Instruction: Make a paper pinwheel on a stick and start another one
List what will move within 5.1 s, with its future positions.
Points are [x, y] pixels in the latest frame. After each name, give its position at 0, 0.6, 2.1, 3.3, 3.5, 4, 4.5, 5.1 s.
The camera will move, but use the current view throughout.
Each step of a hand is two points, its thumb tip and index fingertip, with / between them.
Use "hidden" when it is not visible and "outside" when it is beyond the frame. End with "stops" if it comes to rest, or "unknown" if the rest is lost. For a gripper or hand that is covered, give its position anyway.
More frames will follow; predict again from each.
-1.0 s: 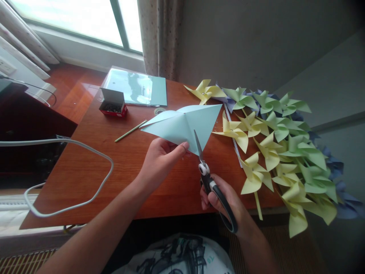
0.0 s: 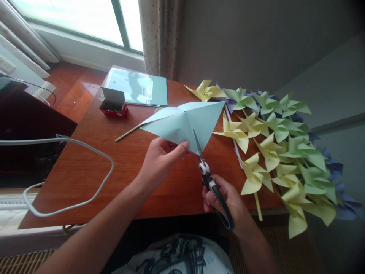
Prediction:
light blue creased paper square: [184, 123] [184, 122] [188, 129] [190, 127] [190, 128] [191, 129] [192, 127] [171, 127]
left hand: [192, 144]/[190, 151] [191, 144]/[188, 151] [196, 147]/[192, 155] [196, 147]/[192, 154] [196, 147]/[192, 154] [199, 149]/[195, 154] [197, 148]/[192, 154] [178, 135]/[176, 141]
right hand: [206, 193]/[206, 192] [200, 195]/[208, 194] [202, 188]/[202, 189] [202, 191]/[206, 192] [203, 192]/[204, 193] [202, 189]/[204, 191] [202, 189]/[204, 190] [215, 206]/[208, 196]

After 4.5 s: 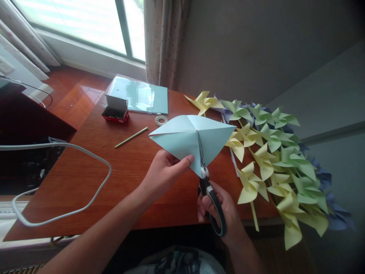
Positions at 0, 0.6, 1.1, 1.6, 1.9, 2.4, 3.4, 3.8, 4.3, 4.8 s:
light blue creased paper square: [193, 137] [174, 136] [197, 174] [215, 142] [201, 142] [165, 121] [171, 127] stops
black and white scissors: [206, 183] [210, 193] [250, 163] [262, 163] [249, 163] [216, 191] [207, 193] stops
left hand: [198, 157]/[193, 163] [180, 144]/[178, 150] unknown
right hand: [202, 198]/[203, 199] [214, 216]/[206, 205] [238, 178]/[233, 172] [233, 167]/[236, 164] [220, 166]/[228, 163] [224, 214]/[210, 206] [213, 216]/[204, 208] stops

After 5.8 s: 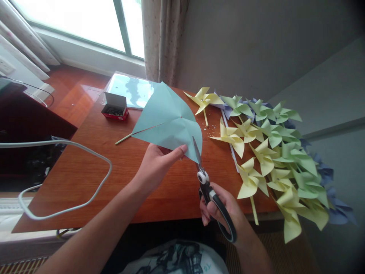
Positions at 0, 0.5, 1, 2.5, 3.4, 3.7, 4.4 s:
light blue creased paper square: [168, 122] [168, 122] [169, 122] [176, 125] [177, 129] [182, 130] [183, 132]
left hand: [188, 147]/[186, 147] [188, 146]/[186, 148] [188, 147]/[185, 149] [191, 152]/[187, 153] [190, 148]/[190, 143] [190, 149]/[190, 141] [195, 152]/[195, 151]
right hand: [208, 205]/[203, 203] [206, 206]/[204, 204] [205, 207]/[203, 204] [204, 203]/[204, 202] [205, 204]/[201, 203] [205, 201]/[202, 203] [205, 197]/[201, 199]

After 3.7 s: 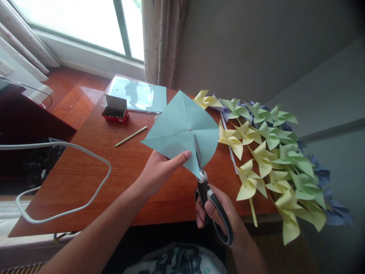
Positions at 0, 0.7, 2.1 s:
left hand: [190, 152]/[190, 143] [195, 154]/[194, 153] [194, 154]/[193, 152]

